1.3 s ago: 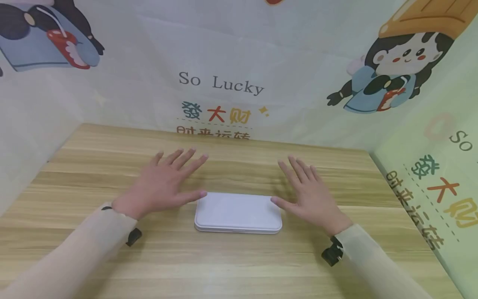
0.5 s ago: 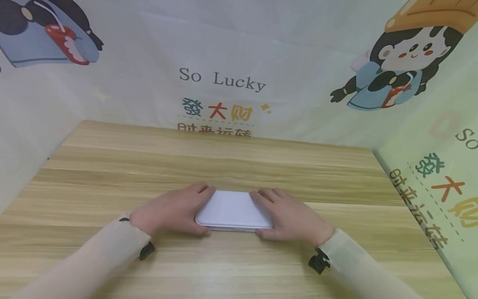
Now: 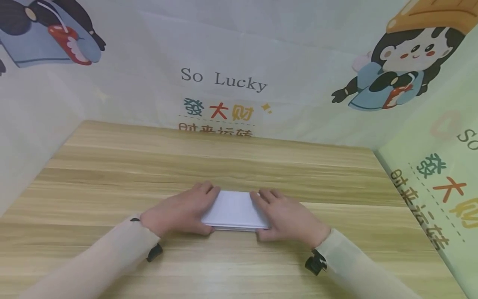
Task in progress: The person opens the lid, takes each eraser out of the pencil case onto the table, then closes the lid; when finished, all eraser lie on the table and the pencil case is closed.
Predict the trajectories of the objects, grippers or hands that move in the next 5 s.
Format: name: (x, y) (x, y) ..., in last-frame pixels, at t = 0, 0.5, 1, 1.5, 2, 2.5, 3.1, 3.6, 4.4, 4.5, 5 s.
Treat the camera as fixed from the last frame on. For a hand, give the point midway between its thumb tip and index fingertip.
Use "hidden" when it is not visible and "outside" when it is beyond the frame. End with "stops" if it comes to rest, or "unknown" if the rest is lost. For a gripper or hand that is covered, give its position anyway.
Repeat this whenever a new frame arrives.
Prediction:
right hand: (249, 207) (249, 207) (248, 208) (248, 208) (247, 208) (245, 210) (245, 209) (245, 207) (256, 206) (257, 205) (262, 199)

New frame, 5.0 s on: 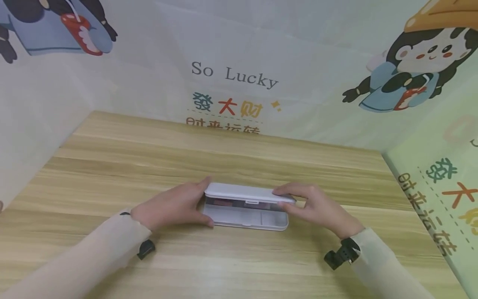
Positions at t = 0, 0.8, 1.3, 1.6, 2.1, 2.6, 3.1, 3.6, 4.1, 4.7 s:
white pencil case: (247, 205) (248, 199) (249, 192) stops
left hand: (212, 201) (211, 191) (209, 192) (209, 193) (210, 194) stops
right hand: (268, 196) (277, 174) (280, 163) (277, 163) (274, 167) (275, 167) (276, 164) (251, 190) (246, 201) (250, 199)

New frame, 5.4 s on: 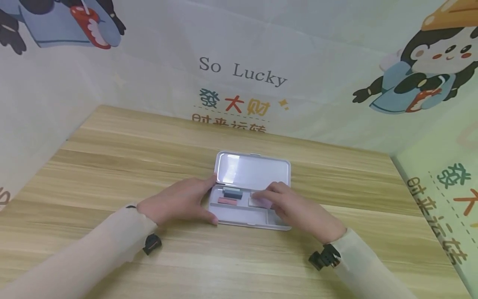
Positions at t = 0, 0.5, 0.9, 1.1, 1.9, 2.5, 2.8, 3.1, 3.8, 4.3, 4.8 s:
light pink eraser: (263, 202) (265, 201) (267, 201) (270, 197) (304, 164) stops
right hand: (255, 198) (256, 198) (257, 197) (261, 193) (294, 163) (293, 163) (293, 164) (294, 165) (294, 165) (296, 160) (259, 187)

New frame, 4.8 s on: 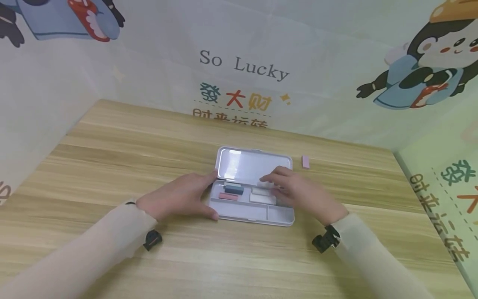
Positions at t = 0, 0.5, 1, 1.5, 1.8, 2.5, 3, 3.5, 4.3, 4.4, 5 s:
short white eraser: (261, 191) (260, 190) (259, 190) (260, 190) (259, 190) (263, 184) (273, 173) (301, 160) (324, 163) stops
right hand: (259, 183) (255, 193) (253, 191) (254, 188) (255, 188) (258, 181) (268, 171) (293, 160) (314, 161) stops

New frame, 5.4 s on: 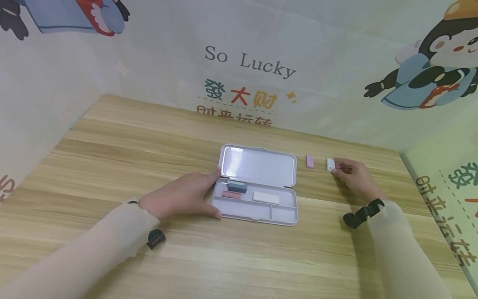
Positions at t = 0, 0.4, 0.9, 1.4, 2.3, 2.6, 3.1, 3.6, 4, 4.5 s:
long white eraser: (266, 197) (266, 197) (266, 197) (266, 197) (266, 197) (266, 197) (262, 199) (261, 197) (264, 195) (280, 180)
right hand: (320, 164) (321, 164) (323, 165) (287, 172) (255, 195) (254, 193) (255, 198) (260, 195) (261, 191) (274, 177)

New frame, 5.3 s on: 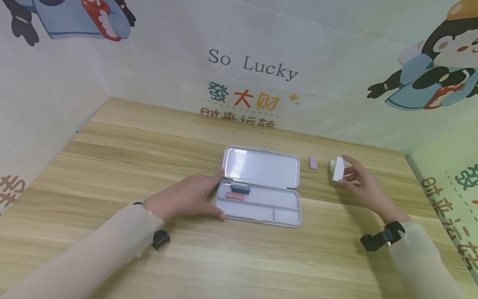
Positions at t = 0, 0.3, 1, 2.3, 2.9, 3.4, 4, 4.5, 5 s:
long white eraser: (339, 169) (351, 170) (360, 172) stops
right hand: (327, 168) (339, 169) (348, 170) (347, 173) (345, 167) (280, 168) (239, 187) (235, 190) (234, 189)

